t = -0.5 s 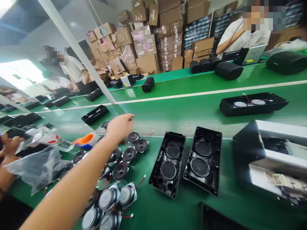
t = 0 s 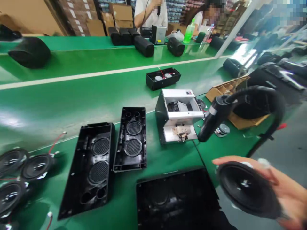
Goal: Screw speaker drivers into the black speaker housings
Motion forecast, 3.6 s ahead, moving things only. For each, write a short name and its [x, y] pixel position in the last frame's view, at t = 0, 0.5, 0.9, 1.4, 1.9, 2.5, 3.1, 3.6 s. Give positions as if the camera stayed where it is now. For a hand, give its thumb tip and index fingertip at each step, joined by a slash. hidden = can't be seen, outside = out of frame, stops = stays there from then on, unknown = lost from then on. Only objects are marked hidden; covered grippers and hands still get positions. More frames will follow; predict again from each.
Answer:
black speaker housing: [178, 201] [178, 201] [178, 201] [178, 201] [178, 201] [178, 201] [178, 201] [178, 195]
round speaker driver with red wire: hidden [195, 191] [186, 187] [187, 188] [188, 189] [189, 188] [189, 189] [187, 183]
round speaker driver with red wire: hidden hidden outside outside [168, 197] [166, 194] [164, 194] [163, 192]

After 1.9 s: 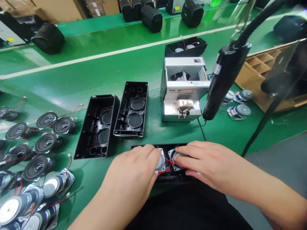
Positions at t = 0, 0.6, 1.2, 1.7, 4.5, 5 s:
black electric screwdriver: [223, 80] [223, 80] [223, 80] [223, 80] hidden [249, 116]
round speaker driver with red wire: [179, 158] [181, 158] [180, 159] [180, 155] [177, 153] [177, 152]
left hand: [154, 168]/[161, 157] [150, 172]/[162, 156] [149, 171]/[160, 155] [151, 168]/[158, 151] [172, 161]/[172, 151] [171, 162]/[172, 151]
right hand: [185, 168]/[176, 163] [186, 166]/[179, 161] [189, 177]/[181, 164] [195, 172]/[182, 146] unknown

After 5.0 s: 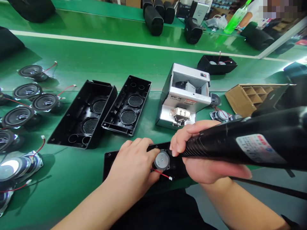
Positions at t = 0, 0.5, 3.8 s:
black electric screwdriver: [245, 142] hidden [273, 65]
left hand: [154, 168]/[157, 157] [153, 168]/[158, 154] [153, 178]/[155, 156]

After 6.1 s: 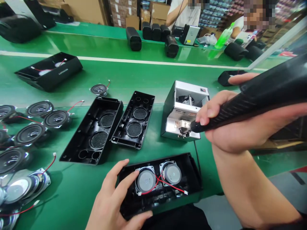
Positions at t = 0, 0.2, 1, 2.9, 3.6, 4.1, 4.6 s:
black electric screwdriver: [257, 97] [255, 111] [268, 107] hidden [205, 221] outside hidden
round speaker driver with red wire: [171, 174] [171, 174] [171, 174] [172, 176] [170, 178] [170, 181] [172, 175]
left hand: [143, 202]/[136, 173] [142, 202]/[136, 173] [143, 202]/[136, 173] [145, 204]/[138, 173] [149, 207]/[138, 173] [149, 210]/[137, 177] [140, 202]/[137, 175]

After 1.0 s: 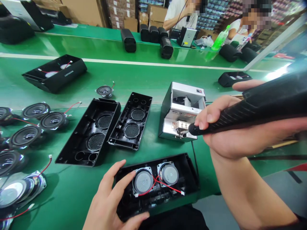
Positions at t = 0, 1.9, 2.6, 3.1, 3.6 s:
black electric screwdriver: [257, 107] hidden [199, 220] outside hidden
round speaker driver with red wire: [169, 174] [169, 177] [167, 179] [167, 181] [169, 175]
left hand: [140, 203]/[134, 174] [142, 205]/[135, 173] [146, 208]/[136, 174] [147, 211]/[134, 178] [138, 203]/[134, 176]

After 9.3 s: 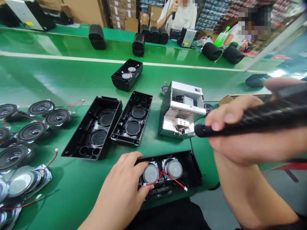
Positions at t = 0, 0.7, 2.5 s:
black speaker housing: [164, 176] [163, 175] [156, 182]
black electric screwdriver: [259, 117] [247, 103] [136, 166]
round speaker driver with red wire: [173, 169] [173, 168] [168, 179]
left hand: [144, 181]/[149, 167] [143, 181]/[149, 168] [154, 211]/[131, 158]

